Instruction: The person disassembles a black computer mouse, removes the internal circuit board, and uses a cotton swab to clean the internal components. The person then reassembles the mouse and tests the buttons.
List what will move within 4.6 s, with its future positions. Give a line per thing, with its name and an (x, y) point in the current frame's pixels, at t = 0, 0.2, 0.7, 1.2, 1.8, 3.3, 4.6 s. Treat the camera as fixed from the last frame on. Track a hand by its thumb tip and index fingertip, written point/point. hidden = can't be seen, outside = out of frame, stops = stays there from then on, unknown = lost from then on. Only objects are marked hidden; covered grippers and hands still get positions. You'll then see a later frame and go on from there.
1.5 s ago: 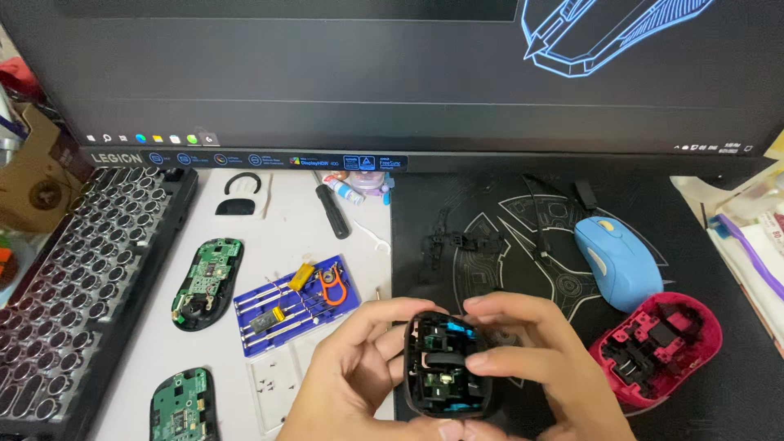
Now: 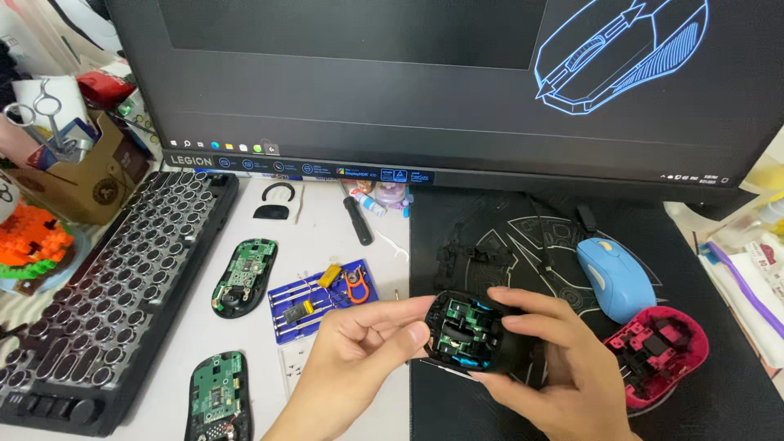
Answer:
black mouse with exposed internals: (478, 336) (478, 337) (477, 338) (477, 341) (465, 348) (476, 353) (470, 353)
left hand: (422, 331)/(434, 302) (424, 333)/(435, 304) (424, 333)/(430, 300) (421, 333)/(433, 305) (418, 334)/(437, 311) (417, 334)/(443, 316) (411, 324)/(440, 317)
right hand: (477, 375)/(507, 322) (474, 379)/(504, 323) (469, 377)/(502, 325) (469, 385)/(501, 324) (465, 410)/(500, 326) (474, 404)/(499, 300) (473, 421)/(501, 305)

